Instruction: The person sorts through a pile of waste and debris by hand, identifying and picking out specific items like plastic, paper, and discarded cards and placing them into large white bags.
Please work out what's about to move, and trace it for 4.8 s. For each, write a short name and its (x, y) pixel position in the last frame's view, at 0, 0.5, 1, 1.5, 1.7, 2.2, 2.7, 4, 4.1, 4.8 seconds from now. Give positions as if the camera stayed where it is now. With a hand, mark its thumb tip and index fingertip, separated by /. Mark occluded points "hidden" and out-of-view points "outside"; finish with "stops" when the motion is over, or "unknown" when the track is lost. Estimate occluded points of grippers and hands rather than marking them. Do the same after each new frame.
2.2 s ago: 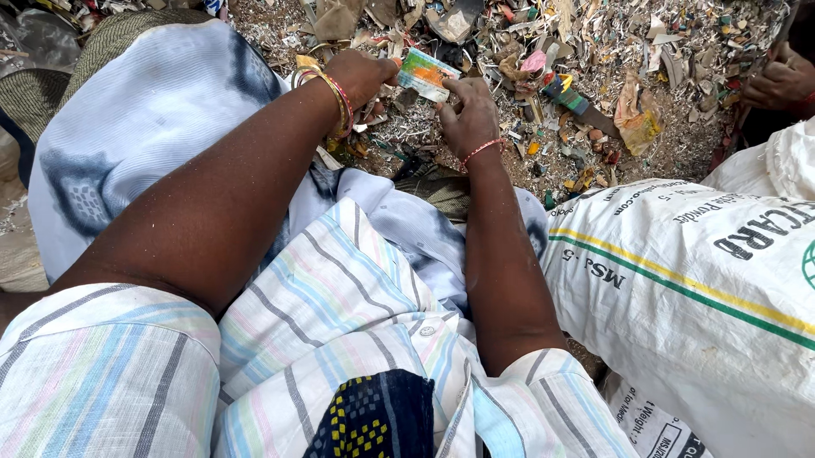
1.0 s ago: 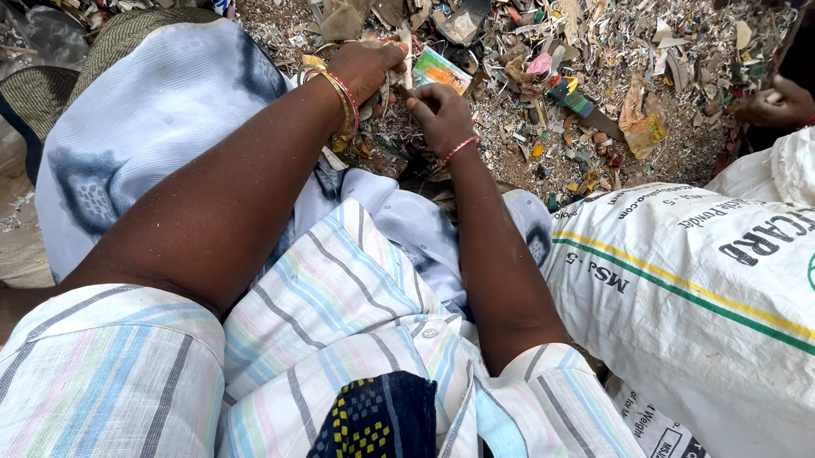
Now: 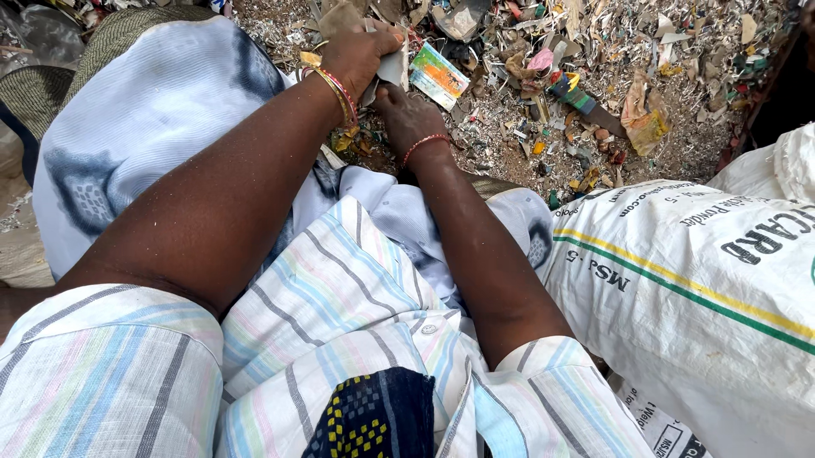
green, orange and white card: (438, 76) (443, 72) (444, 69) (445, 66) (456, 68) (442, 58) (423, 38) (432, 67) (422, 61) (415, 54)
bunch of beige and grey plastic strips: (391, 69) (398, 73) (395, 74) (394, 92) (399, 90) (402, 90) (394, 89) stops
left hand: (398, 36)/(400, 34) (408, 47)/(402, 43) (405, 47)/(399, 49) (425, 70)/(418, 72) (423, 75)/(421, 65) (424, 73)/(421, 65) (418, 66)/(414, 57) (408, 57)/(405, 48) stops
right hand: (393, 117)/(380, 104) (458, 115)/(462, 112) (421, 100)/(418, 94) (454, 85)/(454, 71) (509, 72)/(534, 43) (460, 89)/(481, 78) (498, 75)/(515, 61) (456, 98)/(453, 82) (440, 98)/(441, 75) (479, 82)/(493, 60)

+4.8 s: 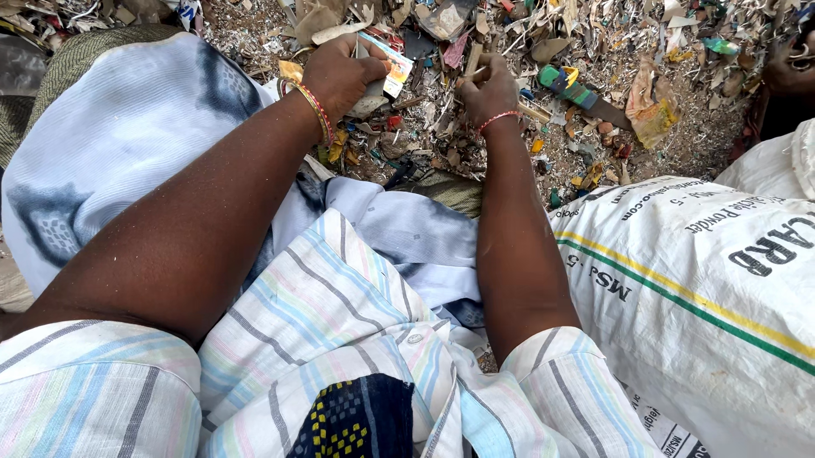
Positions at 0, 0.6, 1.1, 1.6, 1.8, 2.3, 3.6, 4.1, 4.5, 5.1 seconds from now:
green, orange and white card: (388, 65) (378, 56) (382, 62) (379, 58) (370, 57) hidden (385, 36) (386, 39) (357, 40) (384, 46)
bunch of beige and grey plastic strips: (369, 97) (402, 95) (387, 102) (389, 101) (390, 115) (389, 73) (374, 48) (371, 47) (388, 91) (366, 48)
left hand: (385, 67)/(382, 61) (401, 76)/(382, 83) (400, 77)/(386, 79) (401, 82)/(389, 80) (405, 97)/(394, 87) (398, 60)/(394, 51) (368, 20)/(360, 26) (370, 27)/(359, 18) (396, 82)/(387, 68) (371, 34)/(359, 27)
right hand: (461, 85)/(475, 62) (420, 97)/(423, 90) (534, 122)/(551, 98) (458, 115)/(459, 111) (436, 103)/(442, 88) (404, 86)/(405, 70) (410, 92)/(407, 90) (377, 122)/(377, 116) (462, 81)/(458, 81) (373, 124)/(371, 117)

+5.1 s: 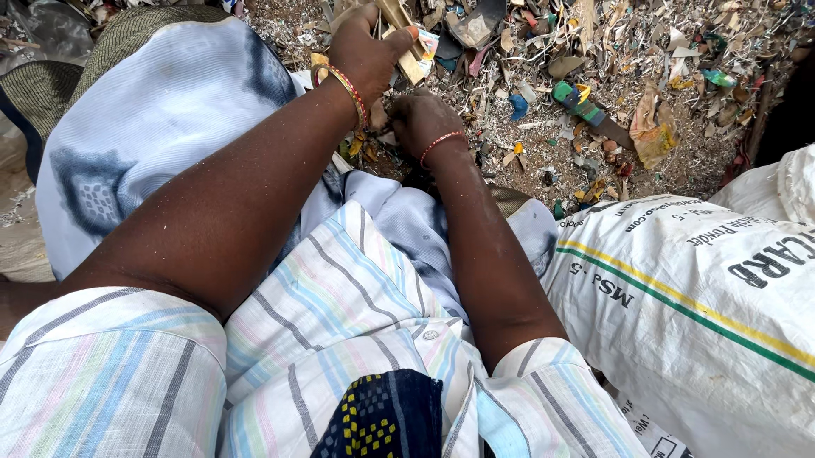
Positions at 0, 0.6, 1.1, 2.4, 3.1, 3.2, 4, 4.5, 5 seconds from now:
handful of small grey plastic scraps: hidden hidden hidden hidden (491, 99) (451, 113) (511, 101) (505, 118) (501, 132)
right hand: (401, 120)/(399, 113) (388, 152)/(391, 149) (376, 153)/(380, 151) (410, 111)/(412, 102) (503, 69)/(491, 83) (450, 69)/(453, 84) (527, 91)/(527, 83) (442, 69)/(448, 32) (486, 92)/(487, 101)

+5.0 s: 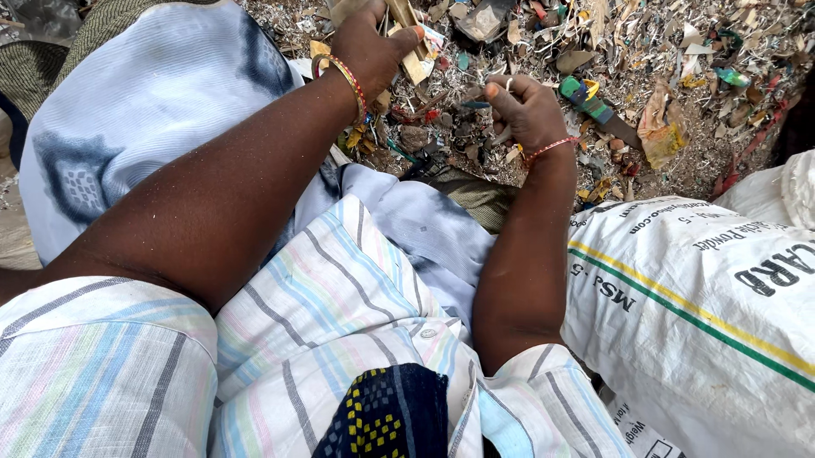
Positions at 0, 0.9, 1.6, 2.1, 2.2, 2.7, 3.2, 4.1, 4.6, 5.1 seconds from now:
green, orange and white card: (430, 42) (424, 46) (430, 46) (426, 38) (429, 38) (368, 11) (362, 10) hidden hidden hidden
handful of small grey plastic scraps: (502, 130) (522, 108) (491, 101) (572, 103) (566, 103) hidden hidden hidden hidden (536, 99)
left hand: (416, 36)/(401, 17) (418, 40)/(402, 27) stops
right hand: (488, 89)/(489, 98) (531, 86)/(525, 78) (495, 69)/(498, 74) (598, 83)/(581, 78) (588, 70)/(571, 69) (425, 132)/(422, 107) (445, 104)/(458, 70) (455, 91)/(454, 75) (465, 87)/(463, 79) (542, 73)/(540, 67)

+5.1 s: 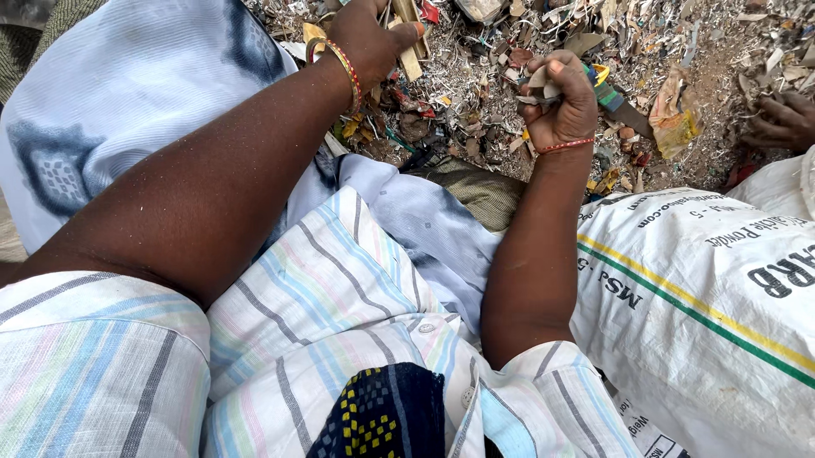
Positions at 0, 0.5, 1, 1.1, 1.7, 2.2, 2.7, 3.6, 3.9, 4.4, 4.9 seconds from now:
bunch of beige and grey plastic strips: (407, 41) (403, 41) (406, 43) (407, 40) (406, 44) (407, 44) (412, 45) outside hidden hidden hidden
handful of small grey plastic scraps: (540, 88) hidden hidden hidden hidden hidden (484, 83) outside hidden hidden hidden
dark grey plastic shard: (481, 8) (481, 8) (481, 8) (481, 8) (481, 8) (481, 8) (518, 18) hidden outside hidden hidden
left hand: (417, 28)/(406, 16) (413, 28)/(399, 17) (418, 31)/(407, 16) (417, 30)/(409, 15) (417, 33)/(407, 16) (420, 36)/(407, 22) (425, 45)/(406, 24) outside outside outside (477, 40)/(477, 31)
right hand: (546, 61)/(545, 55) (445, 115)/(462, 116) (501, 90)/(503, 95) (495, 87)/(500, 91) (494, 52)/(498, 58) (492, 38)/(504, 11) (502, 53)/(501, 42) outside outside outside (505, 98)/(511, 81)

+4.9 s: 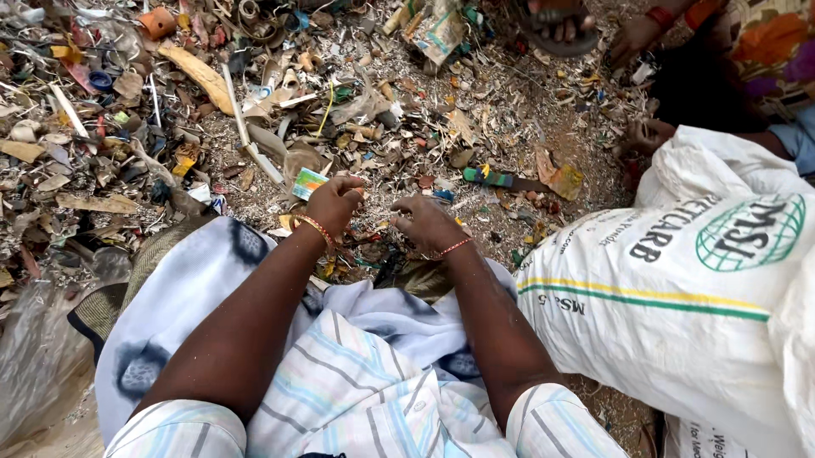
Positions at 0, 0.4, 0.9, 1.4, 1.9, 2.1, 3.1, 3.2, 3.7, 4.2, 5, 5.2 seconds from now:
round dark brown piece: hidden hidden hidden hidden (375, 189) (375, 189) (394, 188) (383, 202) (366, 208) (373, 214) (377, 209) (374, 216)
left hand: (361, 190)/(361, 184) (348, 177)/(347, 170) (350, 190)/(344, 178) (353, 194)/(347, 183) (352, 195)/(348, 184) (354, 194)/(348, 185) (360, 201)/(353, 192) (365, 204)/(356, 187) (375, 192)/(365, 205) (371, 199)/(357, 213) (371, 214)/(368, 201) (362, 201)/(356, 197)
right hand: (397, 215)/(398, 203) (355, 157)/(359, 119) (407, 208)/(401, 195) (393, 209)/(381, 171) (420, 210)/(412, 201) (432, 208)/(424, 202) (429, 186)/(428, 183) (423, 189)/(421, 186) (387, 202)/(388, 190) (384, 209)/(392, 192) stops

